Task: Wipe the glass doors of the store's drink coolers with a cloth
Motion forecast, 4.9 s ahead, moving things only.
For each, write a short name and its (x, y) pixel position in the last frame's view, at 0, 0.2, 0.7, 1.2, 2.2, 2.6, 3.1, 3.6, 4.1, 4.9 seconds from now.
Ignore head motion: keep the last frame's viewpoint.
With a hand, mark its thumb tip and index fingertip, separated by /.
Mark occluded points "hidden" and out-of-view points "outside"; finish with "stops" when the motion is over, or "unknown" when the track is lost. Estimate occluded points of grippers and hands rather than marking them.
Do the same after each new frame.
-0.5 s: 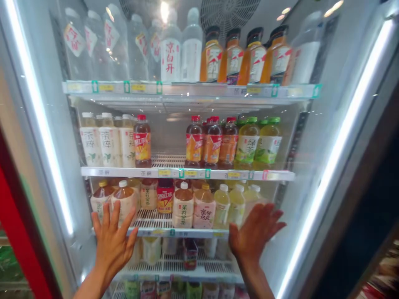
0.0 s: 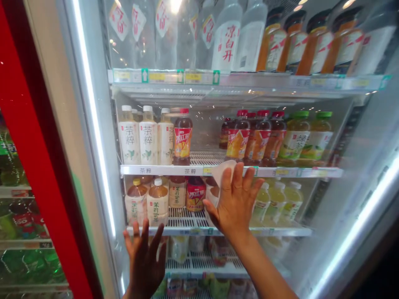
white wiping cloth: (227, 177) (191, 225) (253, 198) (360, 184) (393, 139) (347, 117) (282, 35) (146, 99) (162, 122) (308, 151)
left hand: (159, 241)/(161, 226) (163, 246)/(160, 231) (202, 254)/(210, 240) (280, 236)/(313, 223) (310, 184)/(342, 155) (258, 163)/(288, 128) (171, 146)/(186, 113) (131, 135)/(127, 93) (143, 151)/(144, 115) (249, 188)/(276, 163)
right hand: (200, 202)/(226, 177) (181, 231)/(190, 211) (226, 218)/(255, 199) (318, 207)/(364, 187) (352, 178)/outside (319, 164)/(354, 104) (237, 112)/(268, 32) (150, 150)/(134, 89) (172, 169)/(149, 120) (283, 194)/(316, 153)

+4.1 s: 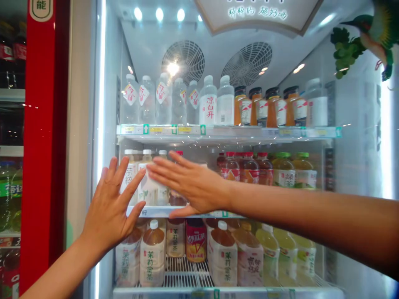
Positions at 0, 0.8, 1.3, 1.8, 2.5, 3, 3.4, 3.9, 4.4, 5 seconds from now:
white wiping cloth: (160, 173) (296, 198) (352, 223) (343, 261) (339, 263) (384, 263) (327, 233) (294, 285) (200, 264) (158, 267)
left hand: (142, 198)/(145, 171) (248, 238)/(266, 213) (290, 277)/(302, 255) (291, 276)/(300, 254) (290, 276)/(301, 255) (288, 276)/(300, 255) (291, 277)/(305, 257) (234, 288)/(245, 266) (166, 284)/(175, 261) unknown
right hand: (167, 219)/(149, 172) (285, 246)/(301, 202) (327, 250)/(362, 225) (322, 280)/(336, 244) outside/(338, 257) outside/(370, 256) outside/(324, 246) outside/(284, 281) outside/(194, 274) outside/(147, 262)

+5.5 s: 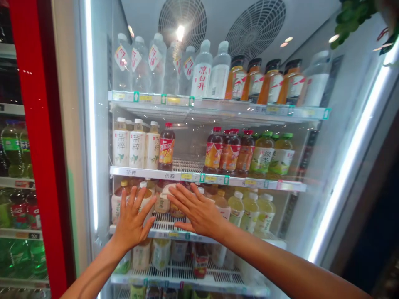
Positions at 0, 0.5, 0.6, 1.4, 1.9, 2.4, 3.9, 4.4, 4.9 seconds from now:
white wiping cloth: (174, 195) (214, 223) (226, 215) (258, 228) (202, 262) (143, 238) (385, 135) (319, 100) (270, 24)
left hand: (154, 214)/(155, 198) (203, 221)/(211, 204) (212, 223)/(221, 206) (224, 261)/(240, 247) (175, 262)/(184, 246) (129, 255)/(131, 236) unknown
right hand: (173, 230)/(167, 201) (219, 249)/(208, 221) (229, 245)/(221, 216) (257, 258)/(253, 233) (211, 274)/(197, 259) (148, 272)/(136, 252) (318, 161)/(367, 131) (305, 118)/(337, 72) (233, 81)/(248, 32)

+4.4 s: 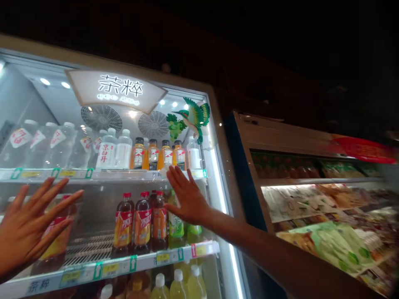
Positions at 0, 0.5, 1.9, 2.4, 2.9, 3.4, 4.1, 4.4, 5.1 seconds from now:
white wiping cloth: (173, 175) (123, 134) outside outside (44, 260) (84, 232) (128, 259) (111, 274) outside
left hand: (65, 212)/(80, 194) (34, 176)/(42, 152) outside outside (51, 276)/(46, 248) (116, 276)/(111, 238) outside/(145, 271) outside outside
right hand: (168, 189)/(176, 158) (106, 165)/(114, 136) outside outside (155, 257)/(152, 231) (163, 268)/(168, 235) (169, 294)/(176, 265) unknown

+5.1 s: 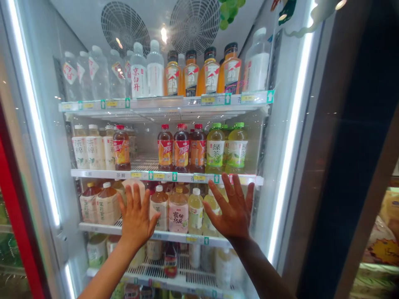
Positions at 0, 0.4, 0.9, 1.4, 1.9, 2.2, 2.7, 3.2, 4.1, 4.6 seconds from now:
white wiping cloth: (133, 194) (112, 207) (84, 219) (63, 199) (68, 219) (99, 191) (184, 196) (232, 166) (160, 197) (64, 164)
left hand: (158, 222)/(149, 202) (134, 221)/(125, 205) (103, 220)/(90, 206) (82, 222)/(68, 208) (88, 224)/(77, 205) (112, 213)/(107, 193) (190, 215)/(203, 195) (233, 209)/(249, 187) (165, 212)/(173, 192) (95, 196)/(81, 178)
right hand: (204, 198)/(211, 183) (205, 199)/(211, 185) (189, 209)/(200, 193) (175, 215)/(187, 198) (181, 210)/(187, 198) (183, 213)/(188, 198) (233, 201)/(257, 183) (258, 213)/(291, 195) (192, 192)/(191, 171) (151, 190)/(154, 170)

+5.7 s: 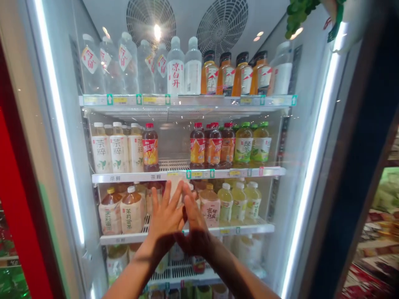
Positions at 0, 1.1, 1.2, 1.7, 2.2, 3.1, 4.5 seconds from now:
white wiping cloth: (177, 189) (180, 201) (160, 242) (223, 236) (263, 224) (267, 158) (74, 84)
left hand: (187, 216)/(192, 196) (145, 240)/(141, 225) (143, 249)/(138, 233) (181, 246)/(184, 230) (211, 227)/(225, 213) (184, 187)/(203, 172) (81, 169)/(71, 143)
right hand: (180, 231)/(190, 200) (164, 234)/(170, 207) (165, 268)/(157, 241) (235, 260)/(220, 234) (279, 243)/(265, 220) (267, 190)/(270, 160) (91, 138)/(71, 98)

